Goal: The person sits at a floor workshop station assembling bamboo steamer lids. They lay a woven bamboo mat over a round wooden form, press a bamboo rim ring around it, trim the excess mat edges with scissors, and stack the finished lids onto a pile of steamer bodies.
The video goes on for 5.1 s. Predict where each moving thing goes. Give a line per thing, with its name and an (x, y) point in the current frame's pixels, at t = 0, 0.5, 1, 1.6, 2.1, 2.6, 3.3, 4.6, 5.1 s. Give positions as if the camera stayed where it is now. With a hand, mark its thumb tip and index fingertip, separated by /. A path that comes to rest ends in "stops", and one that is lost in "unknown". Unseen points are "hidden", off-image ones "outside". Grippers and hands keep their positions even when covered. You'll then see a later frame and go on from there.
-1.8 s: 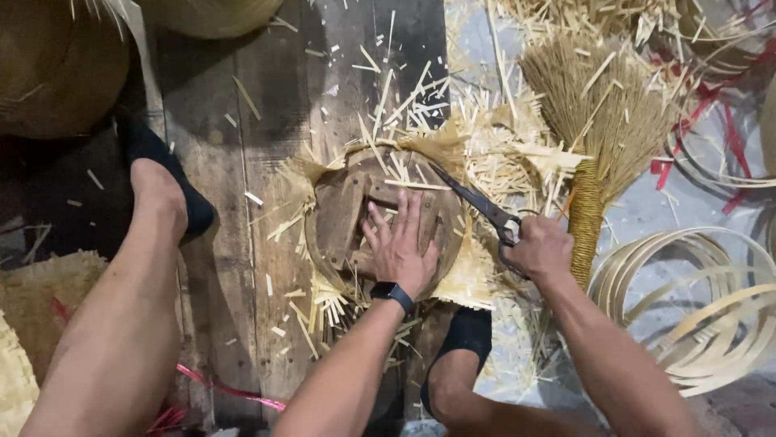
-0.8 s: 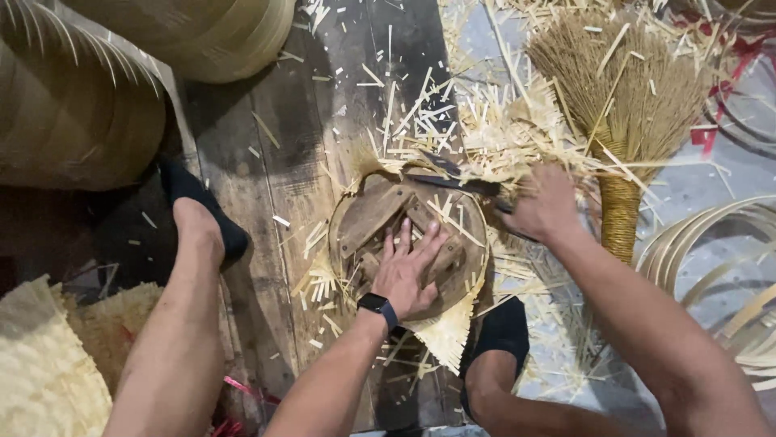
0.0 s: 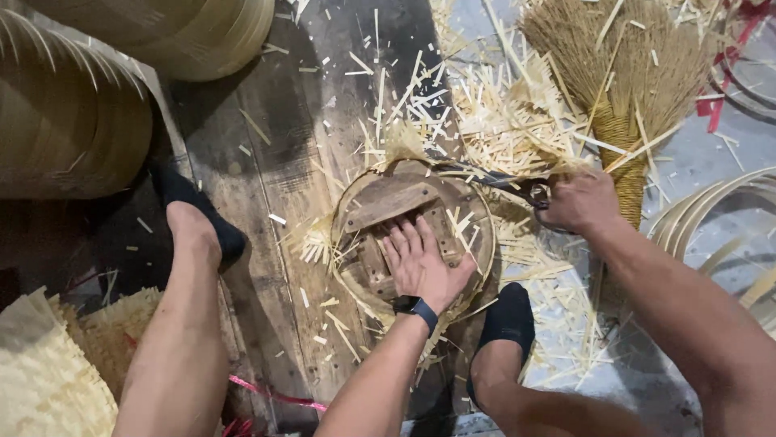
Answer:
black scissors: (503, 183) (506, 189) (493, 185) (477, 174) (491, 207) (484, 198) (501, 217) (459, 200) (492, 198)
round wooden form: (413, 240) (409, 247) (413, 251) (409, 244) (407, 247) (411, 254) (413, 258) (401, 265) (403, 259)
woven bamboo steamer lid: (413, 243) (409, 249) (413, 252) (409, 247) (407, 248) (411, 255) (413, 259) (401, 266) (403, 260)
left hand: (468, 260)/(414, 217) (458, 284)/(422, 225) (437, 307)/(429, 241) (463, 241)/(399, 199) (462, 260)/(414, 202) (463, 272)/(419, 205) (463, 284)/(432, 213) (455, 268)/(407, 235) (447, 300)/(418, 246)
right hand: (535, 210)/(559, 206) (524, 197)/(539, 185) (528, 195)/(542, 183) (514, 198)/(528, 180) (510, 236)/(539, 213) (514, 214)/(536, 195) (530, 245)/(553, 231) (502, 218)/(518, 207) (516, 216)/(530, 198)

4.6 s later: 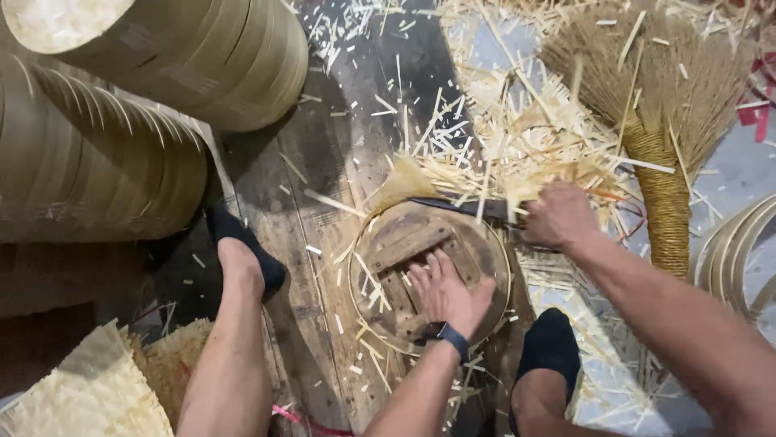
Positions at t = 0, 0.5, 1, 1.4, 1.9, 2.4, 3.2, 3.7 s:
black scissors: (487, 209) (520, 206) (528, 209) (488, 204) (518, 195) (493, 216) (638, 193) (581, 204)
round wooden form: (430, 276) (432, 270) (432, 271) (431, 279) (432, 276) (437, 288) (432, 283) (447, 310)
woven bamboo steamer lid: (430, 277) (432, 271) (432, 273) (431, 281) (432, 278) (437, 289) (432, 284) (447, 310)
pile of bamboo mat trimmings: (540, 140) (540, 140) (540, 140) (540, 140) (540, 140) (540, 140) (570, 153) outside
left hand: (485, 277)/(435, 246) (478, 310)/(447, 257) (447, 341)/(454, 280) (432, 338)/(454, 290) (475, 282)/(443, 274) (461, 341)/(464, 280) (457, 328)/(463, 281) (445, 243)/(444, 226)
right hand: (532, 225)/(549, 211) (548, 221)/(563, 202) (551, 233)/(567, 207) (531, 211)/(547, 202) (554, 213)/(582, 194) (538, 232)/(557, 214) (640, 187)/(655, 187) (574, 239)/(593, 224)

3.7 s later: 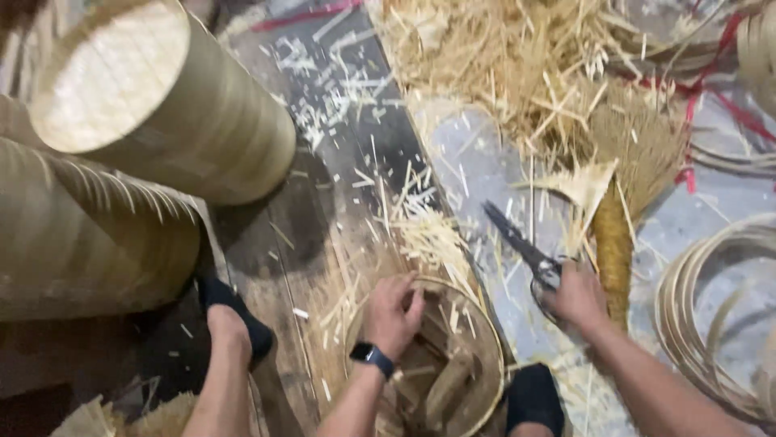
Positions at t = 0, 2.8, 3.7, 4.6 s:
round wooden form: (427, 362) (450, 311) (476, 319) hidden
woven bamboo steamer lid: (427, 362) (450, 312) (448, 291) (370, 273)
left hand: (420, 297)/(418, 282) (407, 370)/(401, 376) (406, 345)/(385, 300) (307, 262)/(297, 260)
right hand: (540, 286)/(555, 272) (525, 313)/(535, 306) (504, 291)/(482, 289) (482, 327)/(468, 342)

